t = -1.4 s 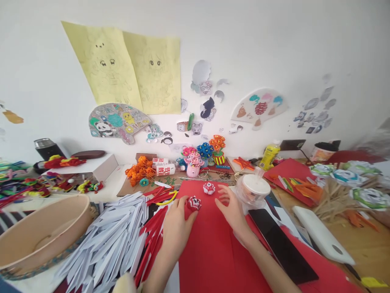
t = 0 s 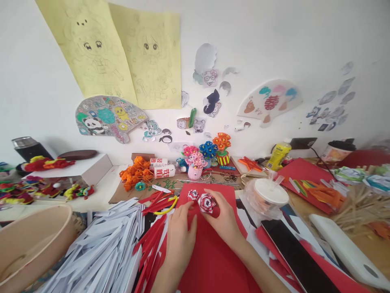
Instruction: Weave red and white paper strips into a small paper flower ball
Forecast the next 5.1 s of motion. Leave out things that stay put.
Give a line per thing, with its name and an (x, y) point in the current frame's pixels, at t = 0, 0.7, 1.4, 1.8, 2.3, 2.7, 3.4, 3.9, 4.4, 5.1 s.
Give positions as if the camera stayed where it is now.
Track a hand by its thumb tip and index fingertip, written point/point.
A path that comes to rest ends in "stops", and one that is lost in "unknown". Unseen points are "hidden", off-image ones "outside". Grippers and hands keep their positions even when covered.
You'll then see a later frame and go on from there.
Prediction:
red and white woven paper flower ball: (193, 195) (197, 195) (195, 198) (195, 199) (204, 200) (205, 199) (206, 202) (208, 201) stops
red and white woven paper flower ball: (207, 203) (215, 199) (217, 200) (211, 203) (211, 207) (211, 212) stops
left hand: (191, 217)/(193, 204) (196, 202)/(188, 186) (199, 201)/(191, 188) (201, 202)/(193, 193) (207, 209)/(203, 191) (205, 203)/(203, 190) (202, 205)/(205, 194) (204, 204)/(206, 194) (205, 207)/(206, 194) (204, 205)/(206, 208)
right hand: (206, 210)/(205, 191) (212, 203)/(214, 187) (211, 204)/(212, 189) (214, 213)/(211, 188) (211, 201)/(207, 189) (211, 203)/(207, 191) (210, 207)/(204, 195) (213, 203)/(207, 192) stops

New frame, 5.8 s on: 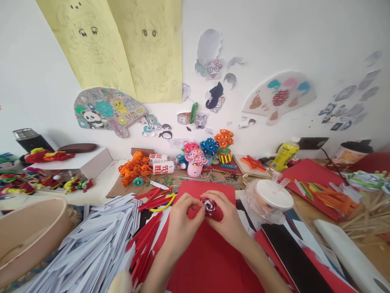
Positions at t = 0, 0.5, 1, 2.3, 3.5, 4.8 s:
red and white woven paper flower ball: (209, 206) (209, 207) (208, 206) (209, 202) (192, 204) (202, 206)
left hand: (201, 207)/(203, 212) (201, 207)/(202, 211) (200, 207)/(202, 210) (196, 211)/(199, 197) (188, 218)/(190, 202) (201, 214)/(202, 198)
right hand: (209, 214)/(201, 199) (210, 214)/(200, 198) (210, 213)/(201, 197) (208, 211)/(205, 190) (210, 217)/(208, 191) (213, 205)/(206, 201)

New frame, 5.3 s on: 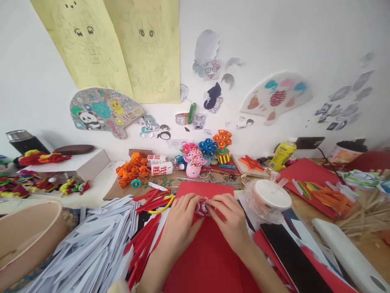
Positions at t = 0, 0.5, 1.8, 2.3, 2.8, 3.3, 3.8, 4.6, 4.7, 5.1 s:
red and white woven paper flower ball: (202, 208) (204, 207) (189, 201) stops
left hand: (199, 218)/(204, 201) (197, 215)/(204, 201) (187, 208)/(188, 192) (186, 213)/(187, 193) (186, 212)/(186, 194) (189, 204)/(187, 195) (195, 204)/(195, 205) stops
right hand: (211, 205)/(206, 204) (213, 205)/(207, 204) (206, 212)/(208, 192) (209, 208)/(206, 191) (210, 208)/(206, 191) (206, 209)/(206, 192) (205, 210)/(203, 193) stops

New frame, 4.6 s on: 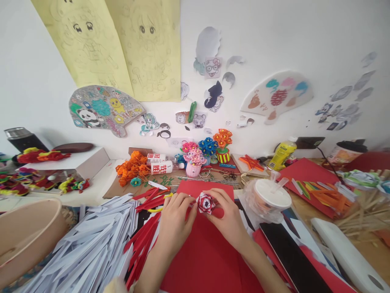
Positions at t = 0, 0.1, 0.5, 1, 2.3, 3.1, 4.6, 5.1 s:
red and white woven paper flower ball: (205, 203) (205, 203) (206, 202) (206, 204) (210, 201) (212, 200) (204, 199) (210, 196)
left hand: (194, 204)/(196, 204) (194, 204)/(196, 204) (194, 204)/(196, 204) (195, 204)/(197, 205) (199, 207)/(204, 202) (202, 210)/(206, 206) (202, 203)/(201, 194) (191, 210)/(187, 189)
right hand: (205, 209)/(203, 194) (205, 209)/(203, 194) (206, 210)/(203, 194) (203, 214)/(202, 192) (208, 209)/(208, 188) (210, 208)/(215, 184) (204, 216)/(206, 190) (208, 205)/(213, 187)

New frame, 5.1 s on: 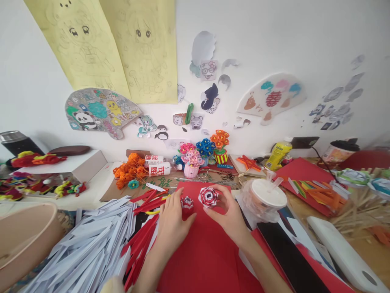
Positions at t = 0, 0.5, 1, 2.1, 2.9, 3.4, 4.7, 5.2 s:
red and white woven paper flower ball: (187, 202) (188, 199) (189, 199) (193, 201) (205, 204) (206, 203) (208, 210) (211, 207)
red and white woven paper flower ball: (208, 197) (207, 196) (205, 200) (206, 205) hidden hidden hidden hidden
left hand: (189, 212)/(185, 190) (189, 206)/(184, 187) (189, 205)/(185, 187) (193, 208)/(192, 193) (204, 213)/(202, 200) (200, 207)/(201, 210) (205, 209)/(204, 217) (202, 209)/(204, 210)
right hand: (206, 206)/(210, 188) (206, 206)/(208, 188) (205, 209)/(205, 191) (207, 213)/(206, 193) (211, 207)/(205, 190) (206, 211)/(204, 193) (209, 215)/(204, 201) (216, 195)/(200, 195)

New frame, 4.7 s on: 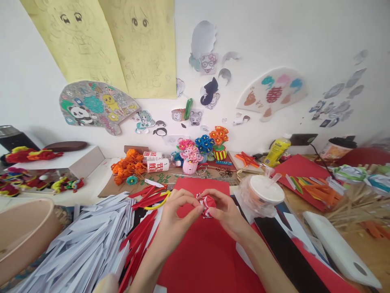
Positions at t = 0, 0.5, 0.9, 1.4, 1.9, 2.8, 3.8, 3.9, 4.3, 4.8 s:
red and white woven paper flower ball: (207, 205) (209, 203) (209, 206) (209, 208) (206, 206) (207, 209) (205, 205) (205, 204) (203, 203) (187, 196)
left hand: (203, 204)/(202, 212) (200, 204)/(202, 206) (204, 208)/(206, 210) (203, 209)/(206, 213) (200, 209)/(204, 212) (198, 211)/(201, 216) (205, 217)/(205, 192) (203, 214)/(203, 190) (202, 214)/(199, 186) (186, 204)/(185, 182)
right hand: (207, 210)/(202, 197) (214, 190)/(198, 190) (211, 192)/(196, 196) (210, 193)/(196, 198) (207, 195)/(195, 197) (207, 200)/(196, 198) (211, 193)/(199, 187) (211, 193)/(198, 189) (212, 196)/(197, 190) (203, 209)/(207, 186)

